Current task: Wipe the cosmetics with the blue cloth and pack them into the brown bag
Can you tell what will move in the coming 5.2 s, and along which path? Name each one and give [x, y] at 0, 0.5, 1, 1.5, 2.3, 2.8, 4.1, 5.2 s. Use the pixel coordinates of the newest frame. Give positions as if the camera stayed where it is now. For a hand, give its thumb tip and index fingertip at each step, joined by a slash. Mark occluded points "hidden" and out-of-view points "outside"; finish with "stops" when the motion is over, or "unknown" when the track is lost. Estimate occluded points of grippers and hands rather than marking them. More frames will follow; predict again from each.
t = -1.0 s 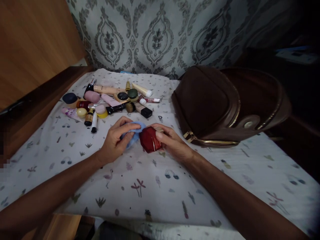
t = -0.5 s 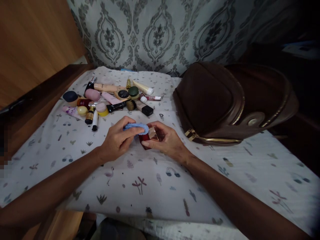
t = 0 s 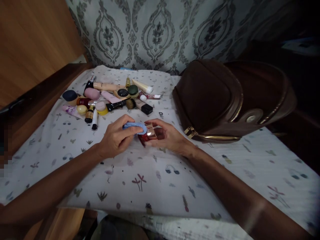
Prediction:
blue cloth: [137, 127] [135, 124] [135, 124] [128, 137] [136, 140] [135, 128] [147, 145] [134, 153]
left hand: [133, 131]/[143, 131] [132, 129]/[142, 126] [132, 128]/[140, 124] [131, 128]/[137, 124] [128, 147]/[140, 141] [130, 135]/[141, 130] [143, 150]/[150, 145] [139, 142]/[141, 144]
right hand: [145, 145]/[144, 125] [145, 139]/[147, 130] [144, 142]/[149, 129] [141, 141]/[147, 129] [138, 147]/[146, 134] [140, 147]/[145, 130] [143, 145]/[147, 131] [144, 143]/[149, 125]

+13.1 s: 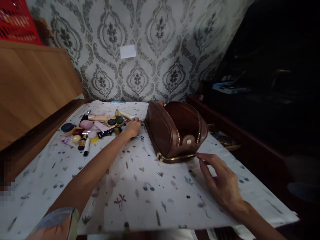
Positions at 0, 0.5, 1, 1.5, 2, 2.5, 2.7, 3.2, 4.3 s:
blue cloth: [129, 133] [124, 128] [122, 152] [120, 151] [116, 152] [118, 152] [117, 153] stops
pink lip gloss tube: [136, 129] [132, 137] [129, 146] [132, 145] [131, 146] [130, 148] [129, 148] [128, 150] [127, 149]
left hand: [141, 129]/[140, 125] [139, 128]/[142, 126] [123, 154]/[127, 145] [118, 154]/[119, 152] [120, 154]/[114, 153] [120, 152]/[121, 149] [120, 151]/[122, 150] [119, 151]/[121, 151] [116, 150]/[118, 149]
right hand: [201, 161]/[195, 157] [148, 157]/[142, 150] [125, 152]/[127, 141] [133, 152]/[131, 146] [131, 152]/[130, 147] [131, 152]/[128, 148] [130, 153]/[127, 149] stops

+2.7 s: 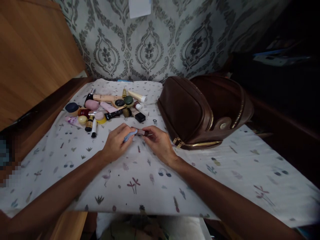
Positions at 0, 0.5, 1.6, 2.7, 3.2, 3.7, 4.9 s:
left hand: [132, 135]/[135, 134] [130, 135]/[132, 134] [126, 134]/[129, 132] [126, 133]/[128, 134] [134, 135]/[137, 133] [127, 133]/[128, 134] [126, 134]/[128, 135]

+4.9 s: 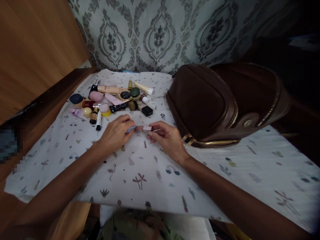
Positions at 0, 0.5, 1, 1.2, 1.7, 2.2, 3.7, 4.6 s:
blue cloth: [130, 129] [130, 128] [128, 129] [126, 129] [135, 133] [125, 126] [142, 121] [145, 127]
pink lip gloss tube: [144, 128] [143, 129] [141, 130] [141, 130] [145, 132] [143, 128] [151, 121] [155, 124]
left hand: [132, 128]/[134, 129] [132, 126]/[135, 127] [129, 128]/[131, 131] [125, 128]/[127, 132] [138, 131]/[140, 133] [128, 125]/[130, 127] [150, 108]/[140, 107] [153, 113]/[149, 114]
right hand: [146, 132]/[148, 129] [147, 133]/[147, 126] [145, 134]/[146, 130] [145, 134]/[146, 130] [146, 136]/[144, 125] [145, 133]/[149, 130] [154, 128]/[154, 125] [158, 132]/[158, 134]

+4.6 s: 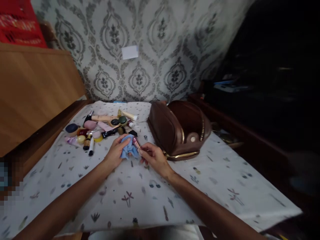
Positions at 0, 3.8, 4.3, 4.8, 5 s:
blue cloth: [130, 148] [139, 154] stops
left hand: [134, 138]/[133, 137] [144, 151]/[143, 152] [143, 152]/[142, 153] stops

